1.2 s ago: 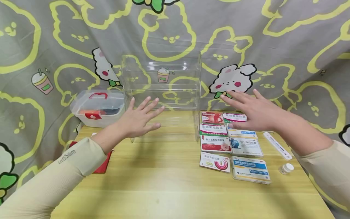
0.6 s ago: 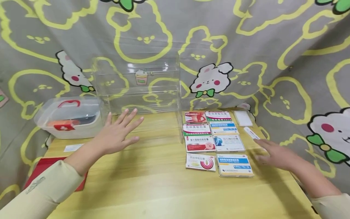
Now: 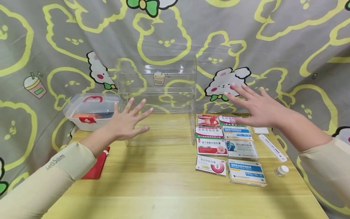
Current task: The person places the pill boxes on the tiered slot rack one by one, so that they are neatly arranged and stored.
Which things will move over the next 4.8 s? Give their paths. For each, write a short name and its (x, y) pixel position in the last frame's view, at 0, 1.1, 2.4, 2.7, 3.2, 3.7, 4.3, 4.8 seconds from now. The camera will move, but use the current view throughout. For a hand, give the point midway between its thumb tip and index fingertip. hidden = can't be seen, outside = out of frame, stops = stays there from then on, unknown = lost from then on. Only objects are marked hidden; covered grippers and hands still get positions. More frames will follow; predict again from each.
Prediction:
white pill box with blue and orange stripes: (247, 172) (247, 172) (246, 173) (245, 174) (242, 172) (238, 129) (209, 95) (179, 70)
left hand: (150, 118) (141, 111) (123, 124) stops
right hand: (230, 107) (224, 108) (252, 169) (251, 171) (251, 165) (255, 129) (227, 92) (195, 65)

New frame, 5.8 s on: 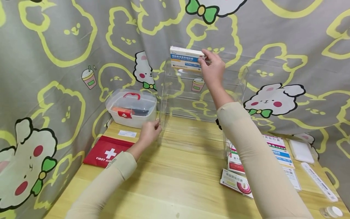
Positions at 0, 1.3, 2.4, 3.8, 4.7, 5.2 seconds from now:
white pill box with pink swirl: (237, 184) (237, 184) (237, 184) (237, 181) (233, 186) (236, 149)
right hand: (202, 52) (202, 56) (261, 123) (251, 185) (248, 184) (257, 150)

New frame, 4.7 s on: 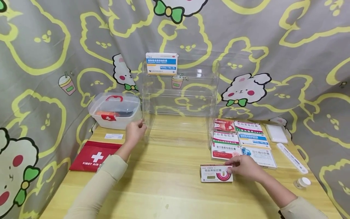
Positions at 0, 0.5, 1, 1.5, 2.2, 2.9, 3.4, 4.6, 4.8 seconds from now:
white pill box with pink swirl: (217, 174) (216, 139) (216, 89) (210, 59) (200, 56) (199, 66) stops
right hand: (227, 169) (231, 137) (231, 86) (224, 52) (213, 51) (210, 55) (212, 62) (246, 78) (251, 102)

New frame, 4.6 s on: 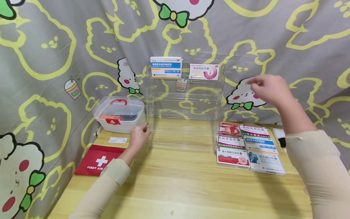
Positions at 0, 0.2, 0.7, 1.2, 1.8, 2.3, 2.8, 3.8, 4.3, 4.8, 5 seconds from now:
white pill box with blue head picture: (266, 163) (266, 163) (266, 163) (267, 163) (267, 163) (269, 168) (273, 149) (234, 91) (201, 79) (181, 77) (174, 80)
right hand: (252, 82) (258, 106) (270, 156) (270, 163) (271, 165) (279, 165) (289, 151) (254, 90) (219, 76) (196, 73) (187, 75)

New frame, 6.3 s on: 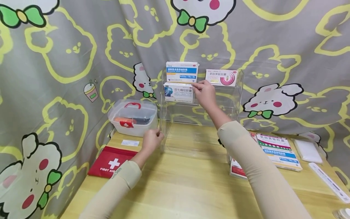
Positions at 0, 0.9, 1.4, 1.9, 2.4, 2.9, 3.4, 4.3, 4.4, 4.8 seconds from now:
white pill box with red band: (238, 169) (238, 169) (238, 169) (238, 169) (238, 169) (249, 172) (251, 174) (261, 186) (262, 188) (255, 159)
right hand: (192, 85) (202, 85) (228, 91) (252, 124) (259, 170) (257, 172) (259, 174) (274, 183) (275, 183) (272, 160)

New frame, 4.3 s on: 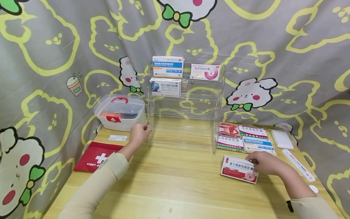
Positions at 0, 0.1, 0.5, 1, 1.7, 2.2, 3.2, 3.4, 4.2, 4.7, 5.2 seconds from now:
white pill box with red band: (240, 170) (240, 171) (234, 146) (234, 106) (202, 77) (205, 77) (204, 87) stops
right hand: (252, 168) (253, 168) (250, 147) (254, 108) (218, 73) (219, 72) (217, 81) (217, 81) (219, 85) (220, 81) (217, 83)

